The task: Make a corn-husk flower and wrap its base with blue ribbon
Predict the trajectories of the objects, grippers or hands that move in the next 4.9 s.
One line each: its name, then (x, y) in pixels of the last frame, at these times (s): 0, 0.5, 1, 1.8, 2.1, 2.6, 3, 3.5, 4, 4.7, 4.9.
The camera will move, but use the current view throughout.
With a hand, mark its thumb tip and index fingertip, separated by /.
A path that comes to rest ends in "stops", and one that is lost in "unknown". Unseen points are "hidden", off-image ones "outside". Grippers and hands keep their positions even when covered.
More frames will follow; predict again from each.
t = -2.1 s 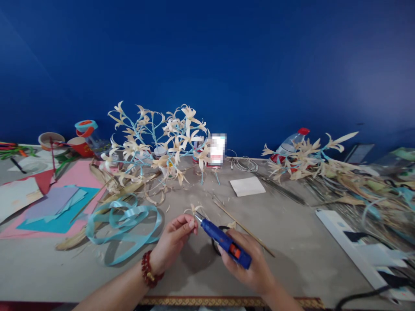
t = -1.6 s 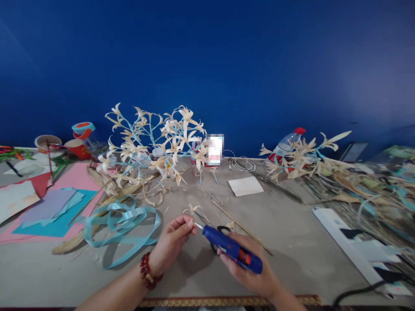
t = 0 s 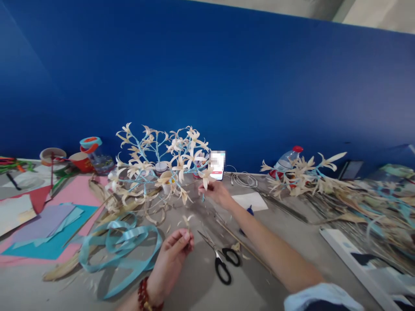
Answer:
small corn-husk flower: (188, 220) (195, 230) (198, 232) (198, 237) (198, 237) (199, 236) (200, 243) (202, 245) (202, 244) (203, 248) (204, 248)
left hand: (190, 234)/(190, 236) (195, 238)/(196, 240) (199, 244)/(199, 249) (201, 247)/(201, 255) (201, 248)/(202, 255) (201, 248)/(202, 256) (200, 250)/(202, 254) (202, 250)/(203, 257) (203, 251)/(203, 257) (203, 252)/(203, 261) (202, 251)/(202, 261)
right hand: (200, 191)/(200, 192) (208, 238)/(204, 236) (210, 235)/(207, 239) (208, 234)/(204, 235) (207, 234)/(204, 236) (207, 235)/(203, 234) (211, 245)/(209, 230) (207, 247)/(203, 239) (206, 246)/(203, 240) (208, 250)/(204, 240) (209, 250)/(207, 237)

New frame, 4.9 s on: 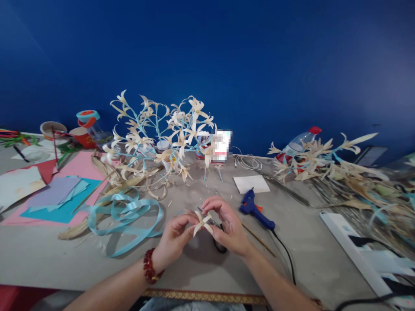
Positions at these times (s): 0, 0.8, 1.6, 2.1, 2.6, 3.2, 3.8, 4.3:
blue hot glue gun: (252, 207) (252, 207) (252, 206) (266, 203) (252, 215) (222, 240) stops
small corn-husk flower: (202, 222) (201, 221) (196, 209) (195, 206) (195, 204) stops
left hand: (200, 225)/(201, 233) (197, 223)/(199, 227) (194, 217)/(192, 216) (194, 215)/(192, 214) (195, 215)/(193, 217) stops
right hand: (208, 224)/(207, 213) (227, 197)/(225, 195) (260, 213)/(257, 205) (265, 211)/(262, 207) unknown

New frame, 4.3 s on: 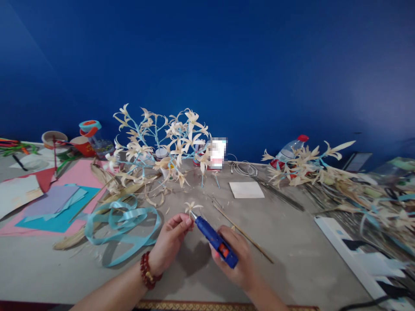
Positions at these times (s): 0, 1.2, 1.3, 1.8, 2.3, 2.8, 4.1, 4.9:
blue hot glue gun: (216, 242) (215, 240) (216, 240) (236, 219) (251, 209) (247, 211) stops
small corn-husk flower: (191, 207) (192, 207) (192, 206) (191, 209) (175, 195) (181, 198) (194, 215) (193, 215)
left hand: (191, 219)/(190, 223) (191, 219)/(191, 223) (191, 219)/(191, 224) (193, 221)/(192, 226) (178, 209)/(178, 211) (180, 210)/(181, 212) (194, 227)/(194, 229) (193, 226)/(192, 230)
right hand: (215, 246)/(215, 239) (215, 246)/(215, 239) (216, 245)/(216, 239) (236, 226)/(236, 222) (254, 217)/(257, 210) (201, 183)/(202, 181) (204, 227)/(204, 230) (203, 234)/(200, 235)

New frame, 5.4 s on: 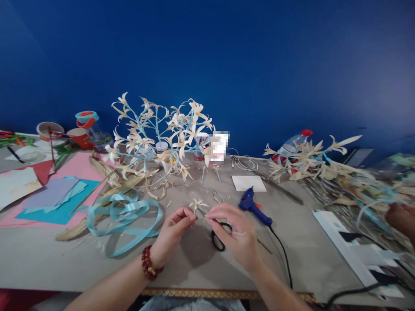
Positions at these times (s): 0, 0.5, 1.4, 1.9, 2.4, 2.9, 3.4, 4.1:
right hand: (213, 218)/(207, 219) (206, 207)/(204, 211) (204, 207)/(199, 208) (205, 211)/(203, 199) (205, 211)/(203, 199) (206, 212)/(203, 199) (207, 217)/(204, 209) (207, 217)/(204, 208)

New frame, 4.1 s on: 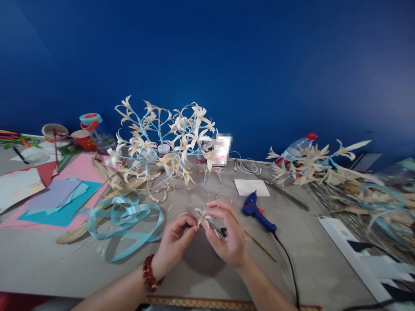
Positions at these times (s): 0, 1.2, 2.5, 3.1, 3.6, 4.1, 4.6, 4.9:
small corn-husk flower: (203, 216) (199, 218) (201, 224) (198, 215) (195, 209) (194, 207) stops
left hand: (198, 226)/(197, 230) (198, 225)/(197, 230) (199, 228)/(197, 233) (198, 225)/(196, 225) (196, 221)/(196, 223) (196, 220)/(194, 223) stops
right hand: (209, 223)/(206, 214) (203, 223)/(204, 218) (206, 228)/(206, 224) (206, 222)/(205, 216) (210, 210)/(206, 216) (222, 202)/(219, 206) (246, 197)/(239, 202) (274, 215)/(272, 234)

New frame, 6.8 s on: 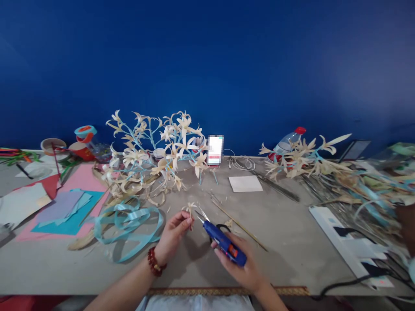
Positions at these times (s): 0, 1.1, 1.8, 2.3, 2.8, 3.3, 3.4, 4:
blue hot glue gun: (224, 243) (216, 239) (216, 239) (216, 240) (216, 239) stops
right hand: (218, 250)/(218, 240) (215, 243)/(213, 238) (216, 245)/(213, 237) (216, 245)/(215, 242) (217, 244)/(214, 239) (217, 243)/(214, 236) (216, 242)/(214, 233) (217, 244)/(216, 232)

